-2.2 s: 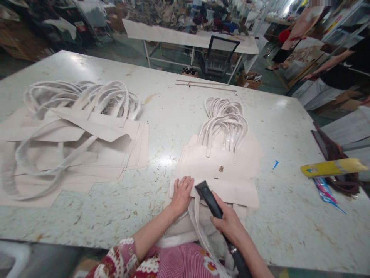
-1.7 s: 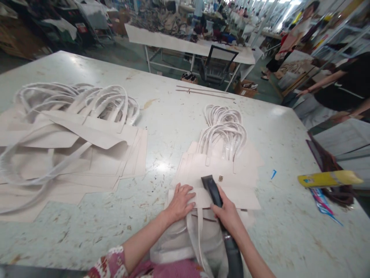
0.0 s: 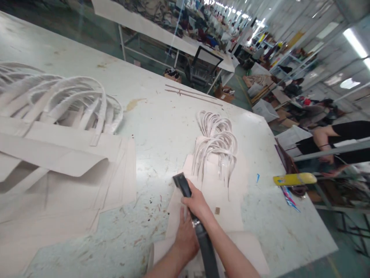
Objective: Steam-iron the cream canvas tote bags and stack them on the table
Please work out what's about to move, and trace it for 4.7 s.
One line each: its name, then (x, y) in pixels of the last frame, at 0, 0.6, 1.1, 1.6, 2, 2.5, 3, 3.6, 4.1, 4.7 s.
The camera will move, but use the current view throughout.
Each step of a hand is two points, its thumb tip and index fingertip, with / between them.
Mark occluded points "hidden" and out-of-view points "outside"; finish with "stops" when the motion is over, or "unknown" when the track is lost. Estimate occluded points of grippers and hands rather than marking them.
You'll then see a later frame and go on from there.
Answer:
black steamer nozzle with hose: (184, 188) (247, 203) (254, 198) (297, 236) (262, 238) (241, 247) (217, 206) (202, 183) (230, 227) (244, 192)
cream tote bag panel with handle: (215, 203) (223, 200) (231, 201) (237, 223) (229, 230) (253, 239) (251, 234) (245, 227) stops
left hand: (205, 231)/(210, 216) (210, 192)/(208, 180) (215, 191)/(215, 188) (226, 254)/(232, 248) (218, 261)/(222, 252) (210, 271)/(216, 249) (205, 224)/(206, 220) (197, 217)/(200, 202) (202, 220)/(206, 202) (217, 197)/(220, 186)
right hand: (185, 199)/(184, 178) (248, 212)/(251, 201) (254, 201)/(257, 195) (298, 252)/(300, 234) (266, 253)/(263, 228) (258, 275)/(244, 234) (219, 219)/(218, 195) (205, 195)/(204, 175) (243, 251)/(234, 216) (244, 197)/(247, 187)

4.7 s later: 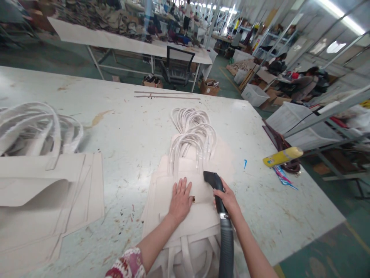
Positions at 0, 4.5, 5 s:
black steamer nozzle with hose: (216, 184) hidden outside
cream tote bag panel with handle: (192, 186) hidden (195, 225)

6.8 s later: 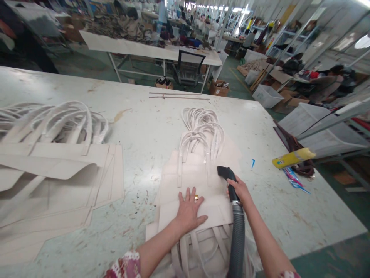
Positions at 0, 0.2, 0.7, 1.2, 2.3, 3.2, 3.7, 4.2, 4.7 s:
black steamer nozzle with hose: (230, 178) (231, 178) (168, 184) (165, 185) (270, 207) (192, 235) (224, 221) (214, 182) (224, 173)
cream tote bag panel with handle: (195, 181) (195, 181) (195, 181) (195, 181) (194, 206) (196, 213) (199, 220) (200, 212) (200, 212)
left hand: (207, 220)/(203, 199) (204, 231)/(201, 203) (199, 232)/(194, 203) unknown
right hand: (227, 180)/(229, 174) (226, 181)/(232, 174) (169, 192)/(168, 177) (165, 195)/(168, 178) (262, 219)/(275, 208) (195, 249)/(191, 218) (227, 233)/(228, 212) (213, 185)/(216, 175) (221, 177)/(225, 171)

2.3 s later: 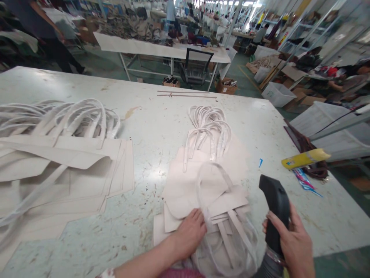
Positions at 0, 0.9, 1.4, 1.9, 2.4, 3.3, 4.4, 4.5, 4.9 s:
black steamer nozzle with hose: (277, 204) (198, 225) (229, 215) (220, 178) (230, 170) (225, 184) (168, 163) (170, 163) (209, 164)
cream tote bag panel with handle: (199, 199) (202, 205) (204, 212) (206, 205) (206, 205) (202, 206) (192, 183) stops
left hand: (203, 232)/(208, 225) (194, 258)/(198, 241) (199, 219)/(201, 206) (196, 197)/(199, 193) (195, 191)/(197, 178) (203, 211)/(209, 205) (183, 179)/(184, 172) (182, 176)/(182, 170) (187, 158)/(186, 158)
right hand: (268, 215)/(282, 205) (201, 238)/(197, 210) (232, 225)/(233, 207) (219, 180)/(222, 171) (227, 173)/(231, 168) (227, 191)/(227, 178) (169, 167)/(170, 156) (171, 167)/(172, 156) (209, 170)/(215, 161)

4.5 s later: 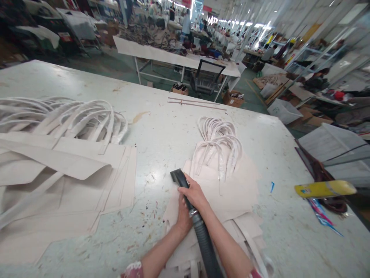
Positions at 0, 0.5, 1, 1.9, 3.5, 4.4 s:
black steamer nozzle with hose: (181, 181) (225, 188) (313, 259) (209, 273) (269, 196) (253, 186)
cream tote bag panel with handle: (209, 195) (203, 195) (207, 222) (213, 226) (197, 225) (197, 225)
left hand: (191, 197)/(191, 189) (198, 176)/(197, 175) outside/(229, 276) outside (222, 218)/(228, 211) (194, 180)/(189, 168)
right hand: (182, 188)/(183, 173) (225, 196)/(230, 185) outside/(318, 260) outside/(207, 255) (268, 200)/(267, 191) (251, 190)/(253, 186)

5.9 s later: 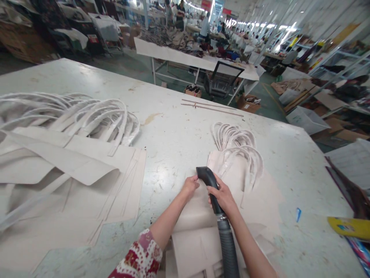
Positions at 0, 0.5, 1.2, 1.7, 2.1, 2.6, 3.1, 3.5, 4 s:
black steamer nozzle with hose: (209, 180) (218, 194) (261, 222) outside outside outside outside (285, 264) (286, 267)
cream tote bag panel with handle: (199, 202) (200, 202) (218, 204) (228, 250) (224, 261) (229, 259) (220, 270) (230, 267) (234, 264)
left hand: (200, 186)/(205, 176) (197, 191)/(202, 184) (221, 167)/(228, 183) outside outside outside/(246, 276) outside/(244, 259) outside/(229, 257) outside
right hand: (209, 189)/(213, 175) (217, 207)/(222, 193) (265, 241)/(268, 220) outside outside outside/(303, 269) outside (288, 275)/(287, 250) (285, 277)/(282, 252)

